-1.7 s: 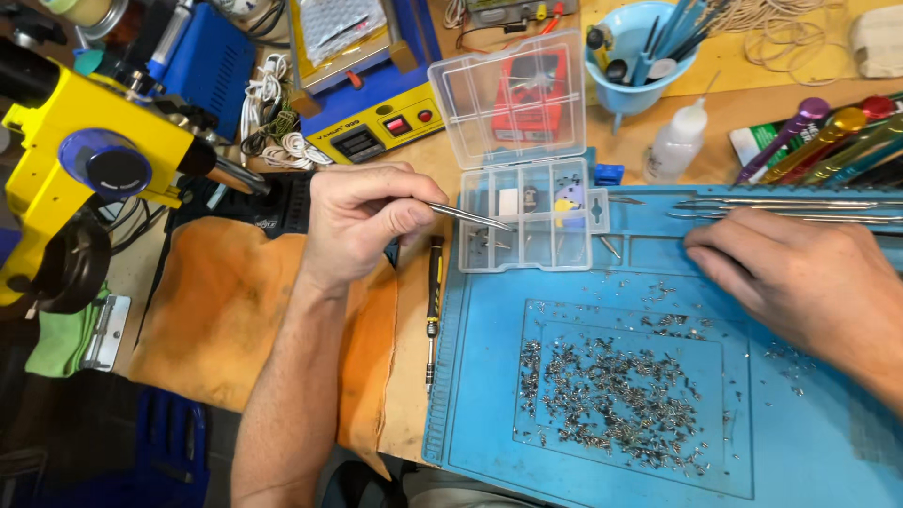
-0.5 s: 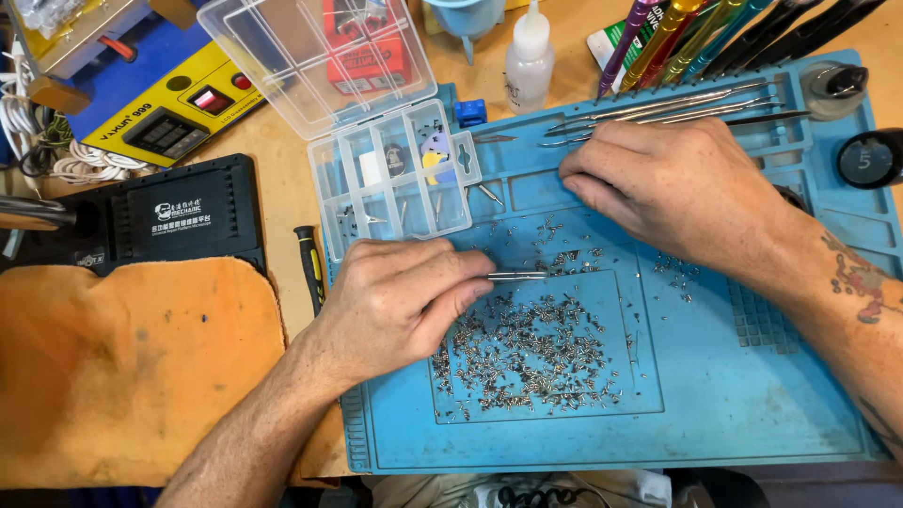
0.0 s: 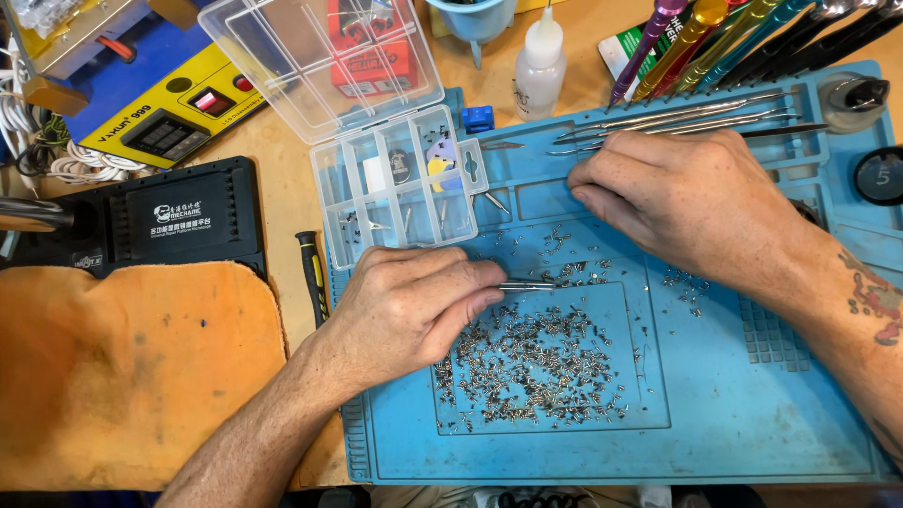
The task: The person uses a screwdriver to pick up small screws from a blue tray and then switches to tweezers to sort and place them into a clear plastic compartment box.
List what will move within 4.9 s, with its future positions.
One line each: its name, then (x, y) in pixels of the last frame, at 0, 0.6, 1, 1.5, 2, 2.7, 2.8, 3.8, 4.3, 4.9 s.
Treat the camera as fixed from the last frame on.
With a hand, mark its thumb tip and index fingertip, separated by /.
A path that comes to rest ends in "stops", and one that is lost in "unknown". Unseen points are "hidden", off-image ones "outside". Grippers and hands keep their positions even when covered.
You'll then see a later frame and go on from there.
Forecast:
curved metal tweezers: (506, 286) (484, 278) (488, 278) (486, 287) (493, 293) (485, 299) (469, 286) (400, 188) (543, 282) (541, 276)
left hand: (500, 291)/(501, 279) (472, 286)/(464, 267) (468, 287)/(468, 268) (472, 297)/(467, 276) (475, 303)/(471, 280) (469, 307)/(462, 289) (456, 294)/(444, 275) (390, 200)/(382, 188) (538, 292)/(532, 276) (536, 286)/(530, 273)
right hand: (583, 187)/(587, 186) (574, 248)/(558, 241) (568, 255)/(564, 259) (585, 251)/(578, 265) (592, 262)/(576, 267) (585, 264)/(574, 275) (586, 248)/(580, 260) (603, 186)/(595, 189) (582, 188)/(576, 199) (580, 189)/(576, 200)

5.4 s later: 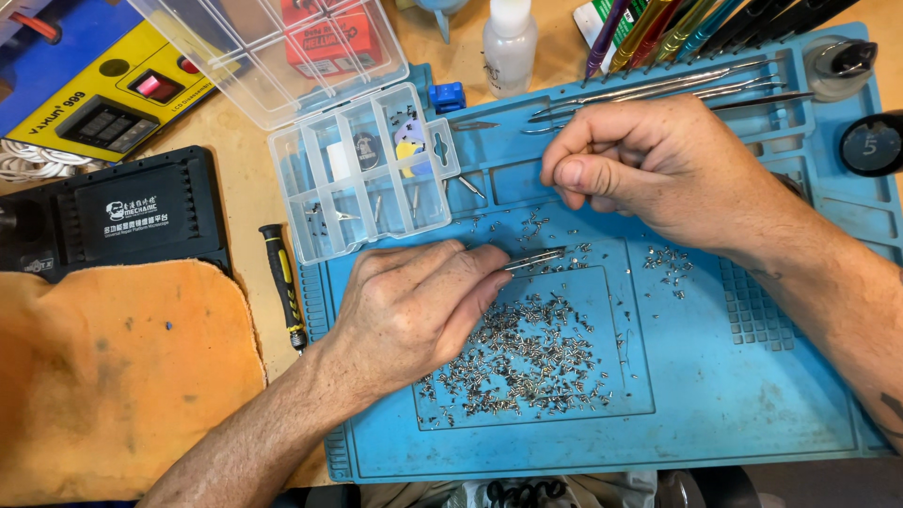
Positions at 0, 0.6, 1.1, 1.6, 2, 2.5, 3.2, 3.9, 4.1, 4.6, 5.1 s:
curved metal tweezers: (515, 262) (515, 263) (516, 267) (509, 262) (455, 225) (454, 228) (455, 242) (454, 248) (452, 249) (387, 216) (446, 222)
left hand: (507, 274)/(502, 263) (507, 272)/(504, 264) (507, 277)/(503, 262) (499, 273)/(497, 260) (432, 236)/(438, 236) (431, 240)/(436, 236) (443, 259)/(442, 239) (439, 266)/(439, 244) (439, 264)/(438, 243) (365, 230)/(370, 220) (421, 233)/(419, 224)
right hand: (552, 173)/(547, 183) (550, 176)/(545, 184) (550, 177)/(546, 187) (549, 177)/(545, 187) (558, 210)/(531, 219) (557, 208)/(558, 245) (563, 217)/(557, 240) (560, 225)/(551, 245) (565, 227)/(551, 241) (576, 189)/(559, 211) (519, 246)/(513, 234)

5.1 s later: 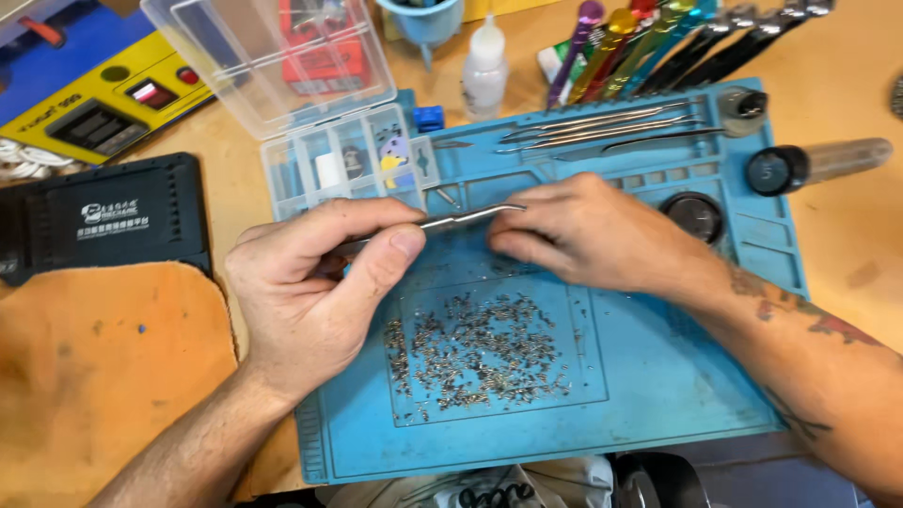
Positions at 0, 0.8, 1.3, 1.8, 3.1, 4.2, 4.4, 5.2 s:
curved metal tweezers: (435, 223) (679, 200) (681, 207) (655, 215) (471, 254) (483, 241) (443, 261) (310, 157)
left hand: (412, 231)/(410, 224) (675, 205)/(669, 191) (666, 202)/(663, 207) (635, 202)/(601, 217) (468, 264)/(460, 246) (473, 247)/(478, 234) (414, 257)/(429, 245) (297, 158)/(301, 151)
right hand: (494, 249)/(488, 240) (451, 337)/(447, 298) (447, 341)/(483, 327) (445, 347)/(469, 309) (580, 191)/(592, 184) (568, 180)/(590, 192) (569, 190)/(584, 190) (572, 188)/(579, 190)

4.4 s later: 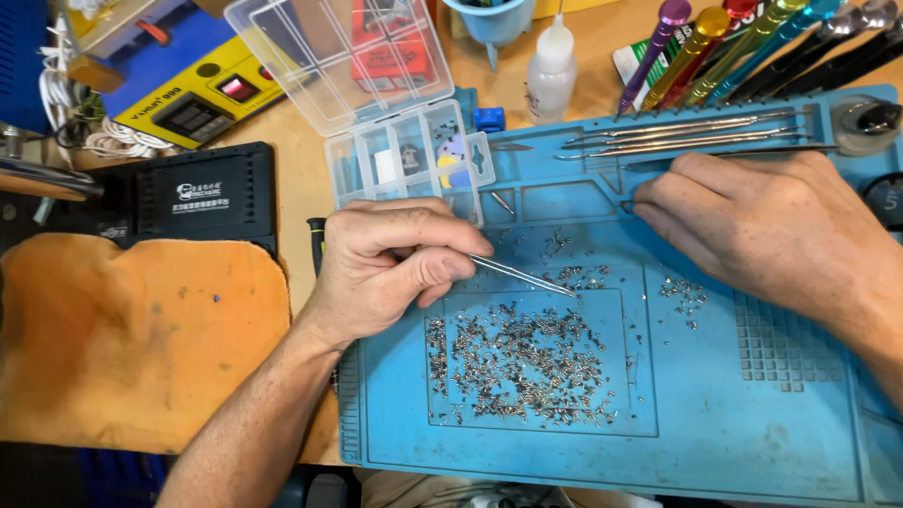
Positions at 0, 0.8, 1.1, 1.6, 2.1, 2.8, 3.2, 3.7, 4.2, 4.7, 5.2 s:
curved metal tweezers: (497, 267) (376, 150) (376, 149) (565, 284) (582, 287) (561, 283) (574, 285) (568, 287) (519, 306) (506, 289) (297, 213)
left hand: (467, 260)/(484, 248) (364, 151)/(369, 143) (368, 153)/(367, 148) (561, 296)/(557, 277) (571, 300)/(569, 284) (553, 299)/(555, 278) (565, 300)/(563, 279) (554, 295)/(555, 283) (492, 305)/(509, 286) (485, 291)/(496, 269) (280, 209)/(281, 206)
right hand: (644, 199)/(663, 201) (648, 197)/(656, 200) (645, 200)/(654, 200) (640, 205)/(659, 210) (638, 207)/(667, 215) (638, 208)/(668, 216) (638, 208)/(671, 217) (637, 207)/(671, 219) (637, 211)/(661, 214) (641, 218)/(662, 219) (655, 212)/(653, 200)

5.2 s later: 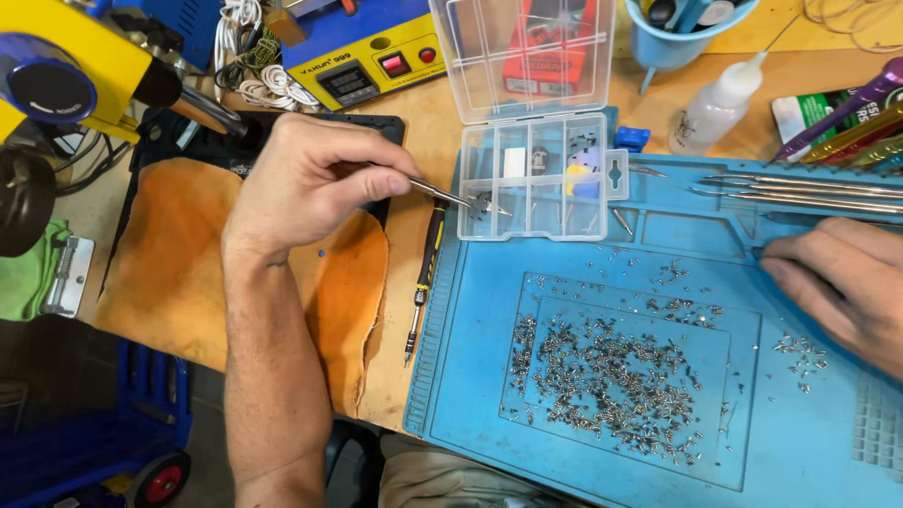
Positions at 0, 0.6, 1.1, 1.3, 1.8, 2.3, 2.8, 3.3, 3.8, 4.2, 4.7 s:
curved metal tweezers: (427, 188) (570, 267) (635, 307) (634, 304) (635, 300) (632, 301) (615, 257) (536, 151) (609, 294) (614, 293) (610, 282)
left hand: (415, 181)/(414, 178) (564, 275)/(566, 265) (620, 309)/(629, 297) (622, 307)/(630, 293) (624, 300)/(628, 292) (620, 302)/(625, 294) (602, 268)/(608, 251) (518, 157)/(517, 159) (598, 293)/(602, 288) (601, 296)/(604, 285) (597, 282)/(598, 277)
right hand: (767, 267)/(766, 255) (764, 255)/(773, 259) stops

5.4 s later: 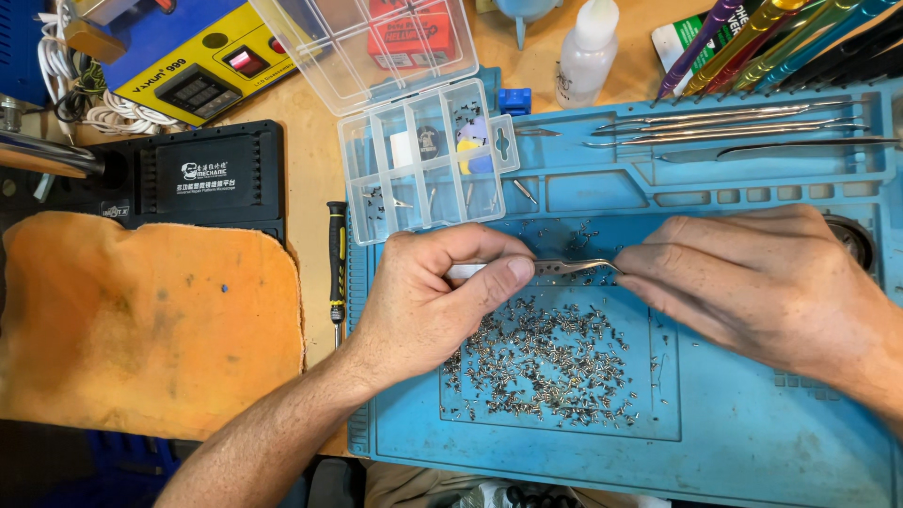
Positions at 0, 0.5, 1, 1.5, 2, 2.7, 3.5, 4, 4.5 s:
curved metal tweezers: (540, 268) (534, 269) (497, 245) (401, 199) (513, 252) (527, 277) (523, 274) stops
left hand: (526, 268)/(528, 273) (513, 273)/(517, 272) (473, 263)/(476, 236) (384, 222)/(385, 196) (504, 256)/(495, 246) (515, 279)/(515, 273) (511, 275)/(513, 272) stops
right hand: (626, 279)/(626, 263) (668, 259)/(654, 264) (666, 250)/(666, 271) (493, 123)/(503, 120) (662, 164)/(654, 158) (679, 176)/(672, 181) (677, 175)/(675, 180) (686, 166)/(687, 171) (696, 155)/(693, 167)

